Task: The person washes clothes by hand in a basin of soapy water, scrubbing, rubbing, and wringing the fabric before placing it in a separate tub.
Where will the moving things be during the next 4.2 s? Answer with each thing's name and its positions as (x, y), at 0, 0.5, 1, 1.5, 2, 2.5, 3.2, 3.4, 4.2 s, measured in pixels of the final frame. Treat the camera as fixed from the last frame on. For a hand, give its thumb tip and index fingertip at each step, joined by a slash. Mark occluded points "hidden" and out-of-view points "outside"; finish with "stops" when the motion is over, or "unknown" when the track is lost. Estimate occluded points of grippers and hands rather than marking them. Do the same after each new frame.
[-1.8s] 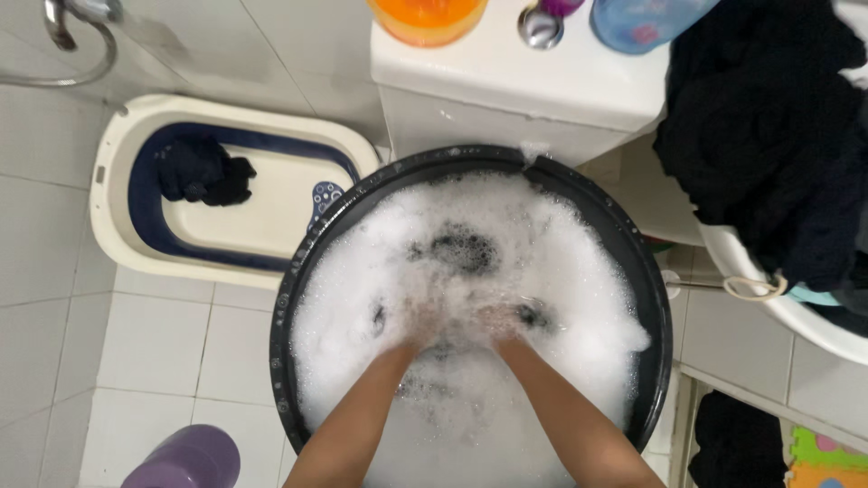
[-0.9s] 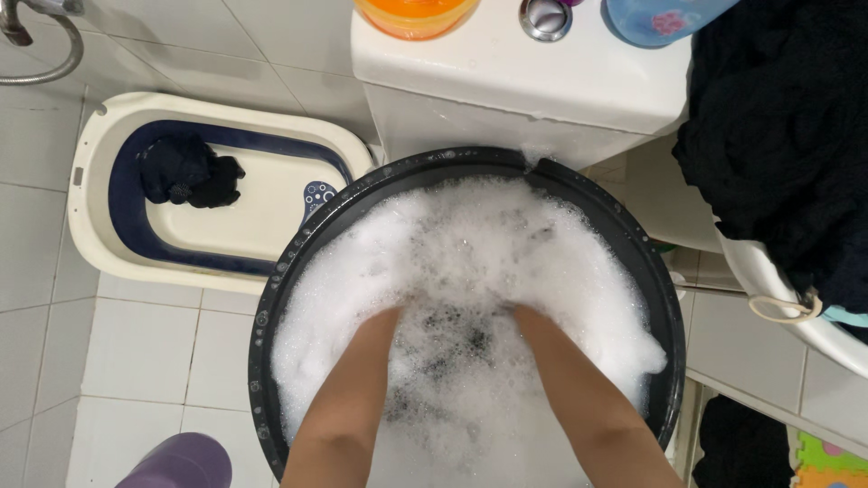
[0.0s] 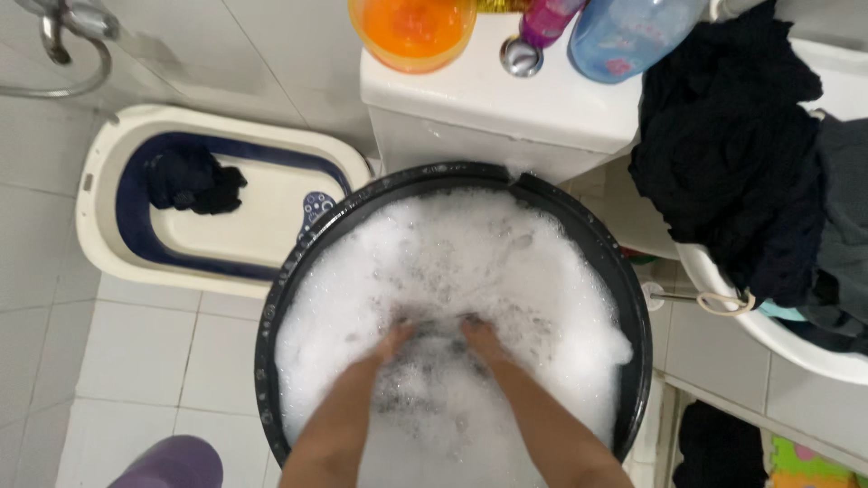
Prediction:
dark wet garment: (438, 332) (430, 344) (421, 357) (429, 337) (434, 335) (437, 334) (437, 306) stops
left hand: (405, 304)/(388, 285) (364, 350)/(346, 340) (400, 352)/(384, 336) (377, 299)/(364, 287) (371, 325)/(357, 312) (421, 281)/(414, 258) (404, 298)/(393, 291) (404, 309)/(405, 303) (421, 267)/(433, 266)
right hand: (459, 321)/(467, 318) (484, 329)/(477, 327) (426, 364)/(424, 353) (470, 286)/(475, 278) (497, 330)/(501, 321) (433, 295)/(422, 270) (485, 306)/(489, 292) (475, 334)/(479, 322) (421, 324)/(428, 313)

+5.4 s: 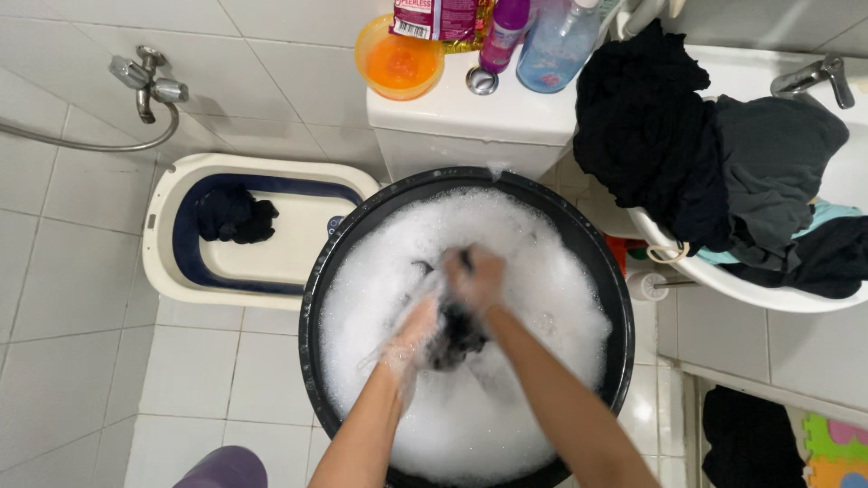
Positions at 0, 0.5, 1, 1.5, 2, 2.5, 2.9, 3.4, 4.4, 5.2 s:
dark wet garment: (456, 325) (483, 287) (474, 293) (468, 260) (466, 268) (487, 273) (476, 303) (494, 296) (451, 266) (456, 279)
left hand: (449, 284)/(455, 278) (468, 233)/(495, 239) (427, 256)/(447, 270) (471, 235)/(482, 232) (428, 257)/(450, 263) (508, 262)/(501, 270) (409, 228)/(439, 236) (509, 280)/(499, 288) (411, 258)/(439, 254) (400, 230)/(443, 228)
right hand: (447, 252)/(458, 267) (488, 274)/(482, 277) (405, 265)/(418, 277) (494, 266)/(485, 248) (398, 268)/(430, 274) (522, 268)/(507, 252) (416, 294)/(412, 275) (532, 227)/(548, 214) (381, 283)/(397, 300) (526, 260)/(497, 283)

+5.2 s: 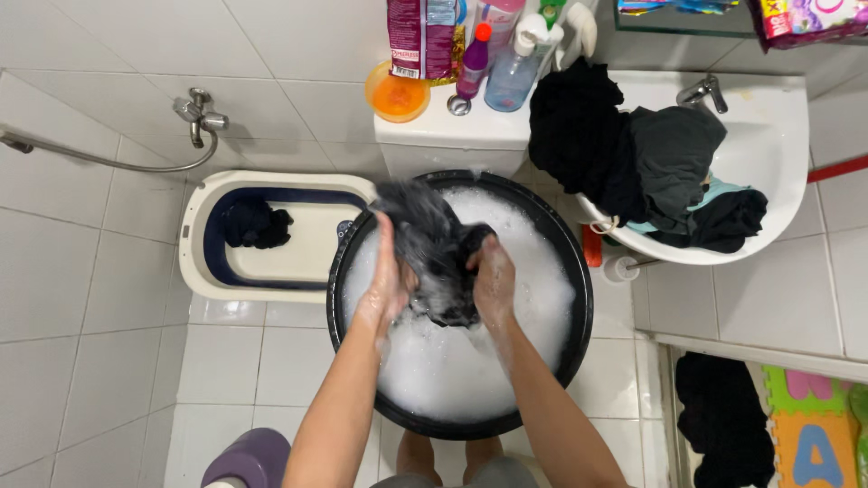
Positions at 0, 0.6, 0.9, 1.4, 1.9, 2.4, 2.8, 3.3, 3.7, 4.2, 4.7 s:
dark wet garment: (437, 255) (422, 272) (458, 284) (462, 241) (427, 249) (439, 249) (424, 257) (429, 247) (451, 257) (431, 253) (439, 256)
left hand: (389, 215)/(423, 216) (385, 230)/(426, 237) (445, 252)/(464, 260) (374, 188)/(441, 180) (393, 212)/(430, 220) (423, 229)/(437, 234) (416, 228)/(430, 228) (442, 236)/(436, 232) (459, 265)/(458, 254) (431, 243)/(417, 237) (432, 240)/(442, 231)
right hand: (491, 238)/(472, 260) (435, 260)/(443, 255) (452, 202)/(461, 225) (504, 251)/(487, 237) (452, 245)/(450, 223) (380, 252)/(401, 251) (412, 217)/(421, 227) (425, 249)/(423, 262) (429, 259)/(434, 267) (449, 267)/(456, 273) (455, 242)/(452, 245)

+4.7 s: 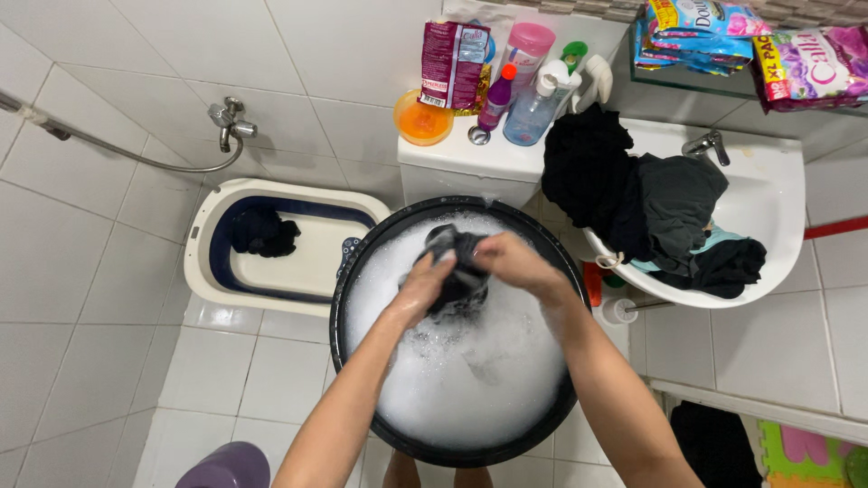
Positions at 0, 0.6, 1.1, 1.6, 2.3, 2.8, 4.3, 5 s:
dark wet garment: (457, 268) (493, 273) (449, 267) (470, 280) (465, 248) (448, 264) (485, 292) (449, 287)
left hand: (454, 253)/(462, 246) (477, 249)/(463, 265) (388, 252)/(436, 258) (436, 251)/(465, 258) (430, 202)/(471, 202) (399, 226)/(429, 232) (477, 256)/(492, 262) (408, 235)/(435, 246)
right hand: (473, 257)/(471, 260) (547, 283)/(535, 273) (510, 254)/(497, 254) (419, 271)/(424, 286) (498, 263)/(493, 268) (484, 239)/(486, 247) (474, 208)/(482, 234) (481, 253)/(484, 273)

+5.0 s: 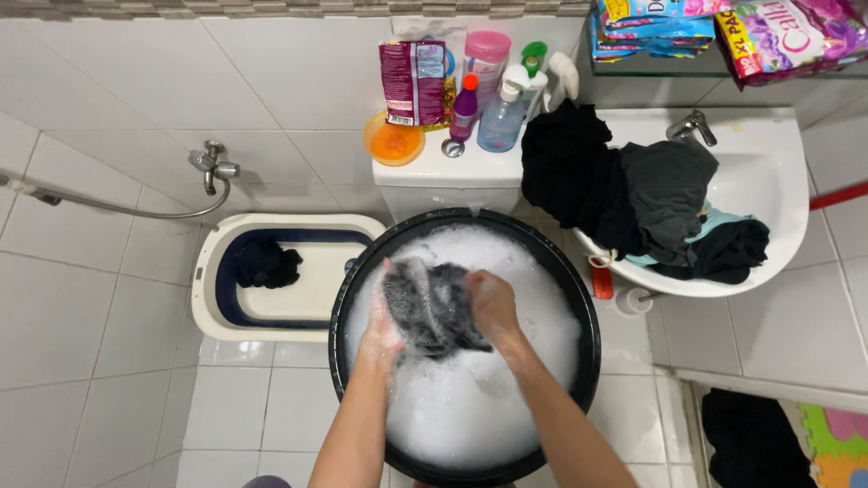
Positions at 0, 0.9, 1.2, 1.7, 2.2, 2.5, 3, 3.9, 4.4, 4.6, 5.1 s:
dark wet garment: (434, 309) (456, 288) (463, 279) (451, 303) (451, 282) (446, 280) (412, 265) (450, 293) (428, 293) (440, 284) (465, 283)
left hand: (384, 261)/(417, 268) (463, 298)/(455, 283) (472, 296)/(468, 291) (422, 264)/(444, 270) (423, 279)/(440, 272) (416, 265)/(419, 269) (343, 235)/(396, 230) (452, 263)/(456, 269) (366, 255)/(410, 256) (392, 258)/(424, 257) (464, 269)/(459, 281)
right hand: (463, 271)/(470, 290) (481, 283)/(470, 287) (476, 295)/(474, 294) (419, 257)/(433, 265) (480, 199)/(487, 219) (471, 186)/(480, 219) (464, 248)/(464, 253) (477, 282)/(476, 274) (442, 265)/(467, 275) (412, 286)/(419, 293) (501, 258)/(506, 262)

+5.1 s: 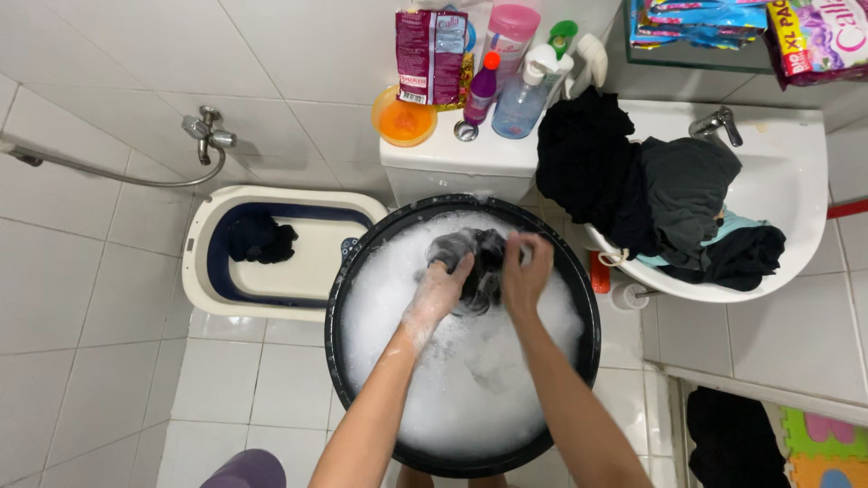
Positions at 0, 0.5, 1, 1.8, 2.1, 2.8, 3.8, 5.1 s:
dark wet garment: (472, 268) (452, 269) (463, 290) (464, 276) (463, 286) (466, 275) (416, 282) (447, 283)
left hand: (472, 255)/(465, 266) (402, 229)/(434, 237) (449, 251)/(463, 254) (430, 252)/(437, 254) (455, 253)/(458, 253) (409, 245)/(433, 244) (345, 240)/(392, 234) (388, 282)/(427, 273)
right hand: (509, 245)/(513, 249) (484, 260)/(495, 243) (449, 222)/(465, 242) (405, 258)/(412, 264) (468, 205)/(485, 218) (389, 261)/(405, 268) (452, 263)/(466, 268) (397, 289)/(405, 284)

